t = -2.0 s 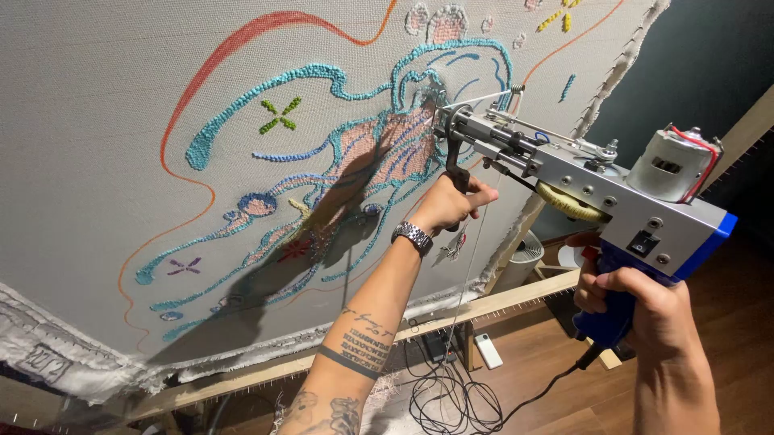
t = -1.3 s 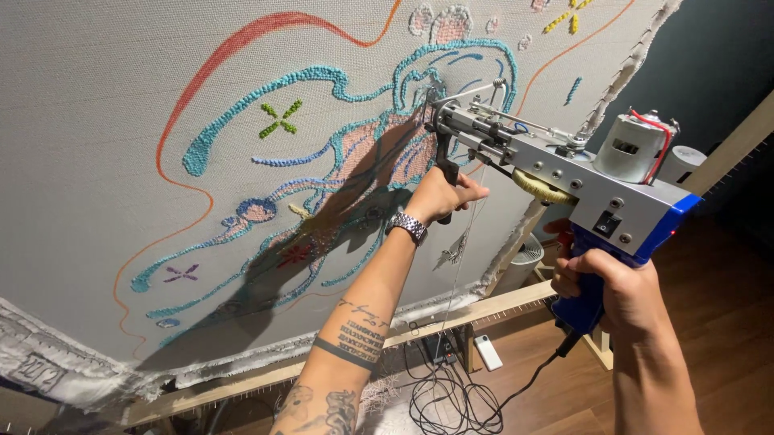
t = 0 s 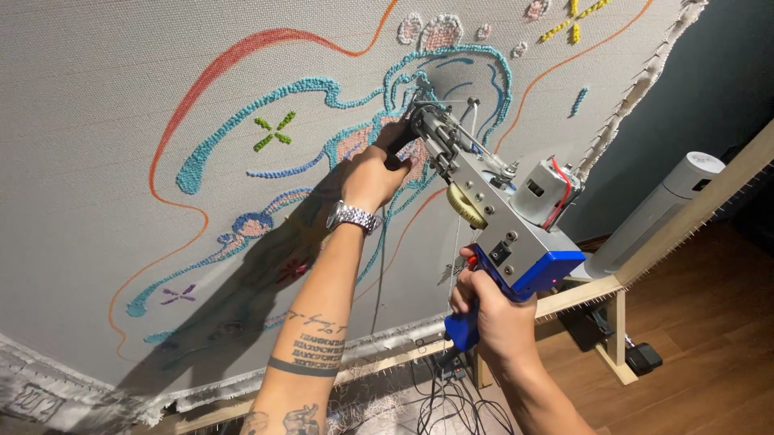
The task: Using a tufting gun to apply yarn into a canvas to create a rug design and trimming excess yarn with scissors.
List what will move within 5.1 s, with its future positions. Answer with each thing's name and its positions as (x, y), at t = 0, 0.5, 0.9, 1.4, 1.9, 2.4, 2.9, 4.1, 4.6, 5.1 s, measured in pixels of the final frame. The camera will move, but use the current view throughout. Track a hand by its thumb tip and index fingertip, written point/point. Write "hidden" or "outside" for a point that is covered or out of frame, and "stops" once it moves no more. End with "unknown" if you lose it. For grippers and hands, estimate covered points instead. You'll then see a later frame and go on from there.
blue and silver tufting gun: (493, 211) (492, 220) (501, 212) (575, 216) (622, 229) (639, 238) (620, 239) (619, 231) (594, 215) (586, 209)
left hand: (411, 163)/(385, 171) (411, 167)/(386, 178) (416, 161)/(391, 171) (485, 195)/(493, 193) (513, 211)/(519, 214) (517, 213)/(516, 216) (506, 218)/(512, 220) (502, 215)/(510, 222) (474, 220)/(475, 226) (493, 217)/(476, 223)
right hand: (467, 274)/(462, 252) (471, 281)/(468, 263) (478, 273)/(476, 253) (569, 303)/(555, 262) (626, 339)/(612, 301) (646, 347)/(633, 304) (634, 346)/(623, 309) (634, 337)/(615, 297) (604, 323)/(605, 289) (592, 310)/(585, 278)

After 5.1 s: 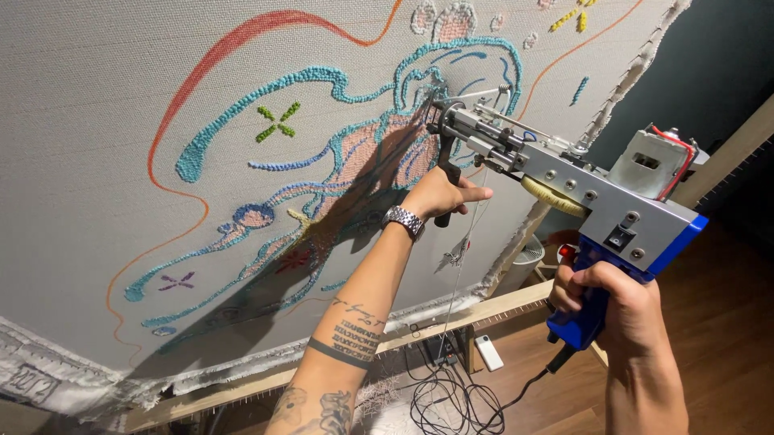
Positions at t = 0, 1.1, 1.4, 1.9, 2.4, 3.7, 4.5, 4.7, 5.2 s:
blue and silver tufting gun: (580, 187) (506, 197) (514, 197) (591, 196) (663, 204) (374, 271) (386, 276) (383, 280) (382, 284)
left hand: (490, 197)/(474, 204) (432, 163)/(416, 163) (441, 161)/(427, 156) (498, 182)/(506, 178) (535, 186)/(529, 197) (313, 306)/(324, 320) (324, 296)/(334, 308) (323, 300)/(333, 311) (308, 325)/(316, 336)
right hand: (585, 280)/(579, 251) (475, 267)/(471, 241) (485, 267)/(476, 239) (590, 286)/(574, 262) (675, 310)/(640, 267) (447, 139)/(445, 136) (442, 126)/(442, 129) (448, 139)/(453, 143) (450, 119)/(453, 122)

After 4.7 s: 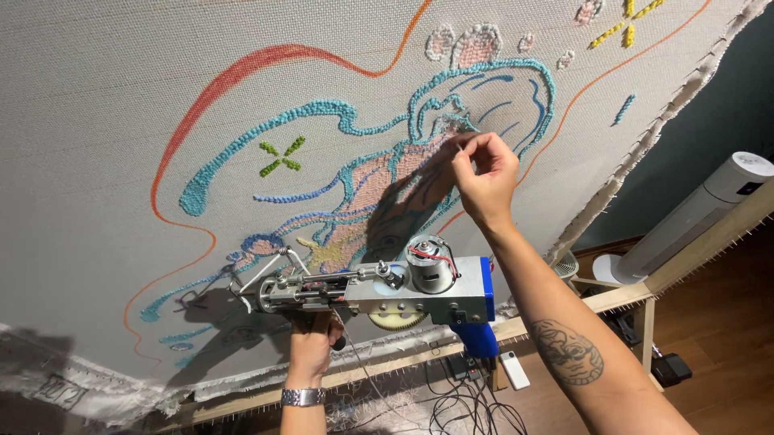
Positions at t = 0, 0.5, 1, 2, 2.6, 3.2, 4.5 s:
blue and silver tufting gun: (391, 294) (393, 293) (391, 294) (395, 297) (398, 302) (397, 306) (401, 311)
left hand: (328, 313)/(337, 324) (316, 334)/(323, 345) (303, 353)/(310, 364) (298, 364)/(303, 377) (295, 368)/(299, 380) (295, 367)/(299, 381) (299, 361)/(301, 377)
right hand: (458, 153)/(463, 157) (461, 130)/(464, 134) (450, 118)/(451, 124) (451, 142)/(456, 149) (442, 126)/(443, 130) stops

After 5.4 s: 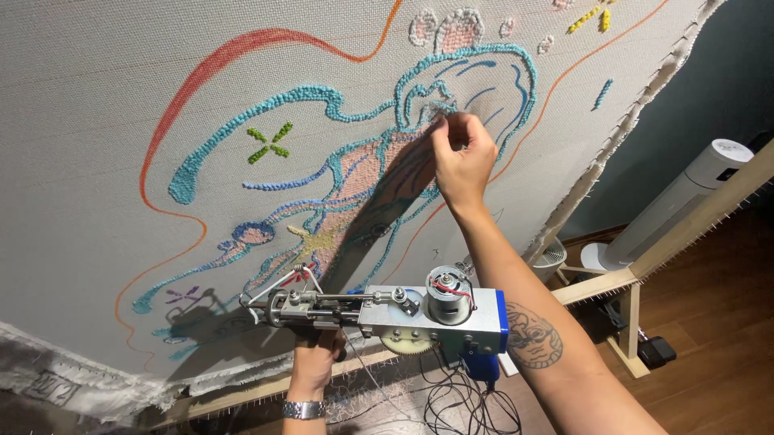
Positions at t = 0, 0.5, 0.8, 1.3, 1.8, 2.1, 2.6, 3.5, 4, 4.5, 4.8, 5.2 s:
blue and silver tufting gun: (402, 314) (398, 314) (400, 314) (400, 316) (411, 314) (417, 320) (425, 315) (569, 312) (613, 302) (633, 303) (630, 305) (609, 298)
left hand: (297, 356)/(298, 373) (300, 352)/(301, 370) (300, 351)/(301, 369) (304, 350)/(304, 369) (312, 342)/(313, 360) (316, 336)/(315, 355) (356, 298)/(356, 315) (458, 298)/(461, 305) (490, 292)/(495, 286) (514, 275)/(514, 266) (508, 262)/(517, 257) (490, 261)/(490, 255)
right hand: (439, 120)/(440, 123) (437, 129)/(449, 125) (442, 125)/(445, 126) (449, 160)/(446, 153) (469, 124)/(465, 116) (464, 107)/(455, 90) (485, 120)/(470, 96) (608, 370)/(601, 353) (643, 363)/(625, 346) (655, 360)/(654, 350) (651, 359)/(655, 354) (634, 369)/(618, 344)

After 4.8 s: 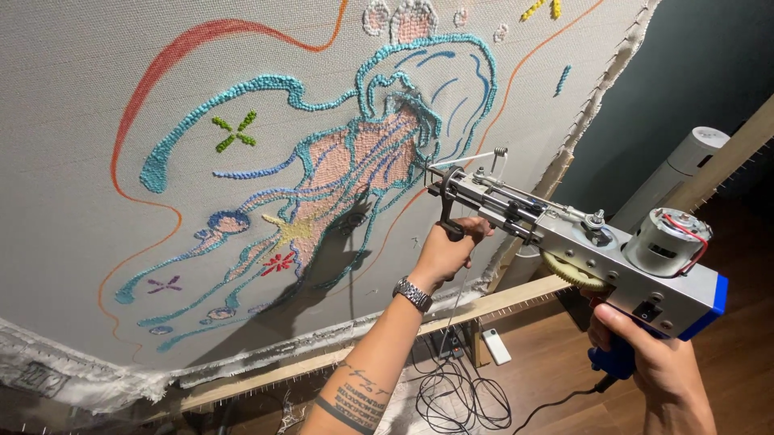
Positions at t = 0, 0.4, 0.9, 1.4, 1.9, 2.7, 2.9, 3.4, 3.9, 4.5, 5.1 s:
blue and silver tufting gun: (587, 263) (570, 261) (586, 262) (572, 265) (570, 264) (549, 254) (511, 247) (497, 245) (500, 240) (502, 234) (510, 236)
left hand: (477, 232)/(487, 228) (463, 234)/(464, 228) (484, 233)/(497, 225) (487, 233)/(488, 240) (487, 232)/(486, 242) (475, 224)/(471, 229) (449, 210)/(434, 187) (429, 195)/(395, 211) (431, 193)/(396, 205) (431, 193)/(396, 204) (423, 189)/(398, 185)
right hand: (604, 311)/(608, 307) (591, 323)/(579, 303) (592, 323)/(592, 321) (572, 322)/(563, 307) (569, 320)/(559, 303) (537, 305)/(538, 294) (496, 296)/(496, 306) (471, 294)/(465, 281) (464, 287)/(461, 273) (465, 282)/(463, 269) (473, 275)/(472, 265)

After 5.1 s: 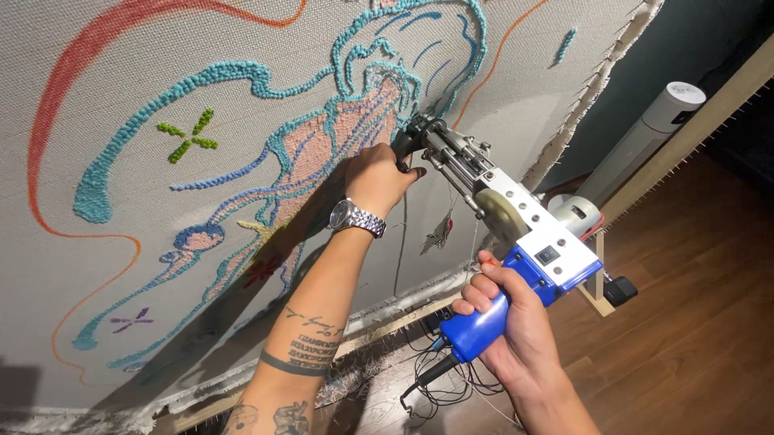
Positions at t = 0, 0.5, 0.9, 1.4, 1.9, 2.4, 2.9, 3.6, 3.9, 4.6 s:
blue and silver tufting gun: (520, 217) (521, 215) (521, 210) (524, 212) (527, 209) (537, 211) (530, 211) (529, 211) (532, 209) (544, 203)
left hand: (418, 170)/(390, 168) (420, 170)/(395, 169) (426, 164)/(398, 171) (423, 164)/(396, 164) (426, 163)/(401, 168) (437, 163)/(408, 169) (438, 160)/(408, 170) (446, 156)/(411, 166) (441, 156)/(409, 162) (454, 156)/(419, 167)
right hand: (489, 267)/(485, 254) (494, 266)/(491, 253) (496, 264)/(486, 253) (502, 260)/(493, 257) (507, 260)/(496, 252) (515, 259)/(503, 248) (518, 260)/(518, 257) (523, 264)/(524, 264) (521, 258)/(522, 256) (523, 256)/(511, 242)

